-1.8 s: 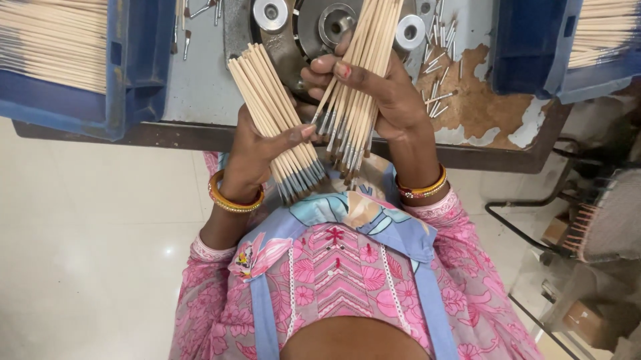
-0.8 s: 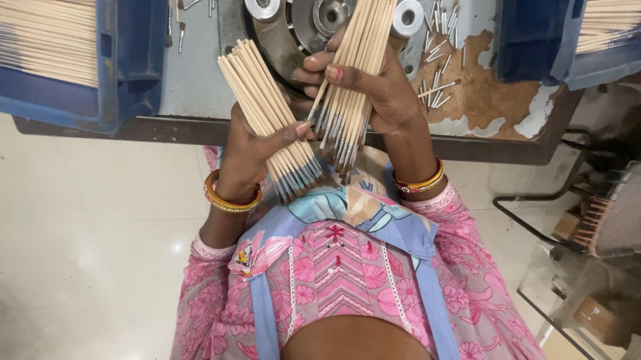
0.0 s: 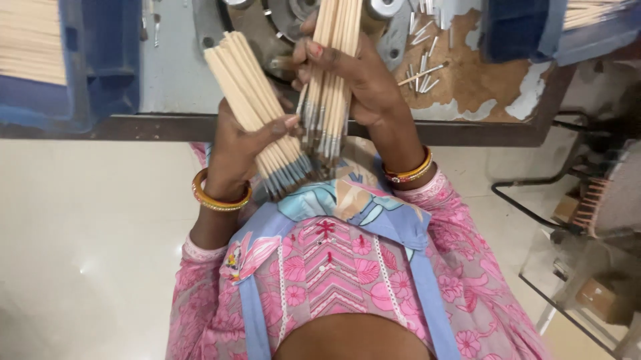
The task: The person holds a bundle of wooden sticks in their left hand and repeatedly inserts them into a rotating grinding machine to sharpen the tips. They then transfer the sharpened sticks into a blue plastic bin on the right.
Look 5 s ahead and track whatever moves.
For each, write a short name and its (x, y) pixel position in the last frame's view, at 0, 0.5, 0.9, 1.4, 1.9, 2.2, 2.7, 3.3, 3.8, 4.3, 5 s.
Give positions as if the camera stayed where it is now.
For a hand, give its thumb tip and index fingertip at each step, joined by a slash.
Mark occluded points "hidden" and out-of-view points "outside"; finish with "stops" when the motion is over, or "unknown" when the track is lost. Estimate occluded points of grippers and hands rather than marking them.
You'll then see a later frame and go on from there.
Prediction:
bundle of wooden brush sticks: (257, 113) (218, 126) (229, 111) (244, 116) (267, 98) (227, 106) (237, 110) (212, 88) (230, 109) (211, 111) (235, 64)
bundle of wooden brush sticks: (332, 68) (562, 18) hidden hidden hidden hidden hidden hidden hidden hidden hidden
single wooden brush stick: hidden (419, 78) (419, 78) (428, 52) (278, 88) outside outside hidden hidden hidden hidden
small bunch of wooden brush sticks: hidden hidden hidden hidden hidden hidden hidden outside outside outside (289, 51)
left hand: (291, 118)/(276, 99) (237, 122)/(229, 98) (249, 104)/(237, 82) (263, 114)/(256, 94) (291, 118)/(280, 79) (255, 104)/(247, 90) (252, 106)/(248, 88) (241, 94)/(240, 74) (254, 111)/(246, 86) (222, 96)/(223, 86) (255, 90)/(233, 40)
right hand: (318, 52)/(309, 32) (527, 16)/outside unknown

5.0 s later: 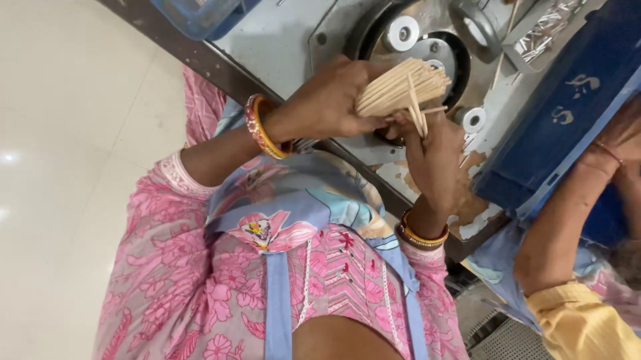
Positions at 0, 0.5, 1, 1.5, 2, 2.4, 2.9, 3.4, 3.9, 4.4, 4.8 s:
bundle of wooden brush sticks: (386, 97) (326, 107) (370, 111) (364, 130) (357, 122) (344, 100) (356, 112) (340, 106) (346, 103) (336, 95) (349, 106)
small bunch of wooden brush sticks: (419, 115) (473, 81) (414, 132) (403, 138) (393, 114) (475, 165) (401, 124) (493, 116) (513, 128) (455, 76) (462, 121)
left hand: (388, 126)/(398, 82) (348, 105)/(347, 93) (373, 136)/(385, 106) (377, 149)/(390, 123) (367, 143)/(379, 124) (367, 117)/(364, 98) (372, 136)/(377, 104) (364, 98)/(362, 92) (369, 119)/(368, 98) (363, 92)/(360, 85) (370, 123)/(372, 98)
right hand: (424, 117)/(423, 108) (462, 90)/(473, 83) (418, 142)/(424, 126) (386, 138)/(405, 124) (383, 125)/(392, 116) (454, 157)/(437, 163) (402, 136)/(404, 109) (498, 134)/(498, 126) (456, 103)/(449, 100) (450, 88)/(458, 78) (437, 103)/(429, 97)

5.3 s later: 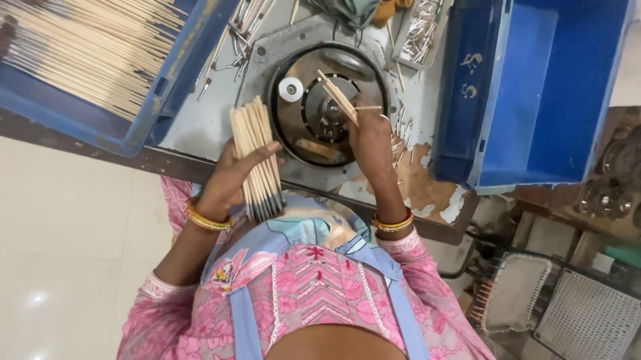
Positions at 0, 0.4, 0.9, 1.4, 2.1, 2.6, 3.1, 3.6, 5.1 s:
small bunch of wooden brush sticks: (343, 102) (317, 141) (332, 97) (344, 137) (308, 144) (332, 100) (390, 122) (348, 104) (336, 104)
left hand: (272, 149)/(274, 142) (285, 171)/(282, 152) (265, 155)/(264, 143) (286, 167)/(287, 147) (289, 168)/(284, 150) (257, 153)/(257, 142) (289, 162)/(287, 143) (275, 161)/(270, 144) (264, 155)/(261, 142)
right hand: (352, 117)/(352, 99) (329, 145)/(327, 134) (344, 113)/(346, 97) (342, 154)/(336, 140) (325, 150)/(321, 135) (344, 115)/(346, 100) (356, 138)/(356, 127) (343, 121)/(339, 107) (353, 118)/(353, 100)

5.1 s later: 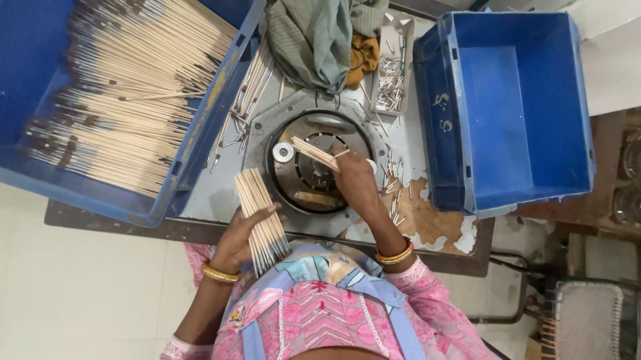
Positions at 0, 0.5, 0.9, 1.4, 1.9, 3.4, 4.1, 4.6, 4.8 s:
bundle of wooden brush sticks: (261, 220) (266, 213) (261, 224) (264, 207) (263, 217) (264, 224) (275, 225) (261, 222) (257, 218)
small bunch of wooden brush sticks: (320, 157) (360, 168) (320, 163) (368, 155) (327, 157) (320, 158) (314, 208) (320, 160) (325, 161)
left hand: (268, 208)/(266, 199) (289, 215)/(288, 201) (275, 214)/(273, 205) (283, 208)/(284, 200) (279, 211)/(276, 200) (271, 211)/(273, 204) (297, 229)/(297, 208) (270, 213)/(267, 203) (273, 215)/(272, 205)
right hand: (337, 166)/(333, 151) (338, 185)/(333, 173) (333, 167)/(330, 155) (346, 172)/(342, 160) (323, 175)/(320, 159) (334, 167)/(333, 151) (323, 216)/(320, 204) (336, 169)/(333, 154) (327, 174)/(324, 159)

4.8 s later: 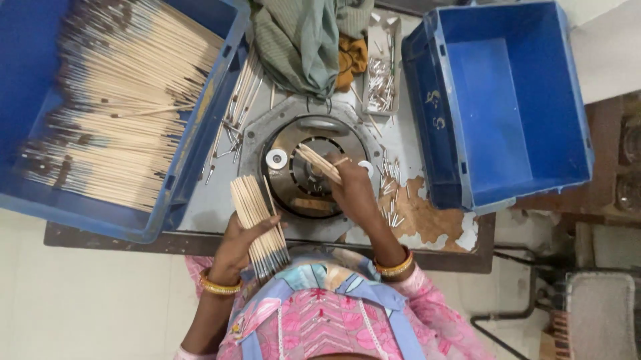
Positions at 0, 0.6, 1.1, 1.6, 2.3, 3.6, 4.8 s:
bundle of wooden brush sticks: (258, 225) (260, 231) (272, 225) (262, 233) (262, 231) (271, 227) (263, 228)
small bunch of wooden brush sticks: (324, 166) (323, 170) (309, 207) (318, 170) (318, 171) (293, 211) (318, 169)
left hand: (274, 221)/(273, 212) (265, 215)/(268, 210) (291, 222)/(286, 208) (274, 221)/(274, 210) (271, 217)/(273, 210) (291, 225)/(289, 211) (277, 218)/(275, 209)
right hand: (325, 179)/(323, 165) (338, 176)/(333, 161) (313, 208)/(317, 197) (333, 176)/(329, 161) (336, 177)/(332, 161) (308, 213)/(311, 198) (340, 175)/(334, 159)

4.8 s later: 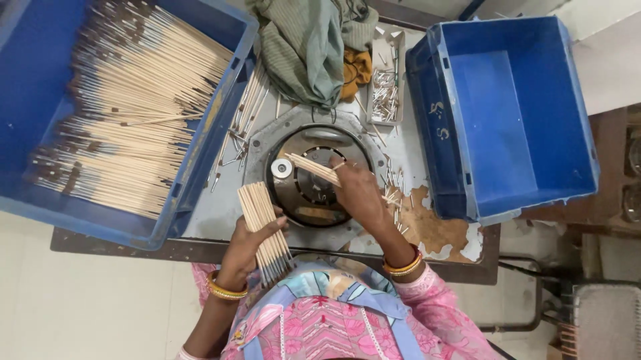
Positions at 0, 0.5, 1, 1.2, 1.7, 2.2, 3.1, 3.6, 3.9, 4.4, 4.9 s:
bundle of wooden brush sticks: (264, 230) (272, 228) (259, 234) (264, 232) (266, 233) (273, 230) (264, 227) (272, 229) (287, 231) stops
small bunch of wooden brush sticks: (319, 171) (298, 215) (319, 173) (329, 171) (324, 171) (305, 204) (326, 172) (356, 162) (351, 183) (335, 201) (337, 202)
left hand: (279, 220)/(276, 212) (294, 229)/(289, 214) (275, 224)/(271, 218) (282, 225)/(276, 218) (278, 214)/(278, 209) (293, 234)/(289, 216) (281, 221)/(281, 213) (290, 228)/(289, 219) (304, 232)/(306, 224) (308, 237)/(303, 222) (310, 242)/(301, 225)
right hand: (340, 177)/(335, 161) (310, 215)/(311, 199) (332, 180)/(330, 164) (323, 186)/(322, 173) (342, 178)/(339, 159) (306, 205)/(314, 190) (334, 185)/(336, 169) (345, 180)/(348, 172) (332, 184)/(336, 188) (323, 195)/(321, 186) (322, 200)/(323, 191)

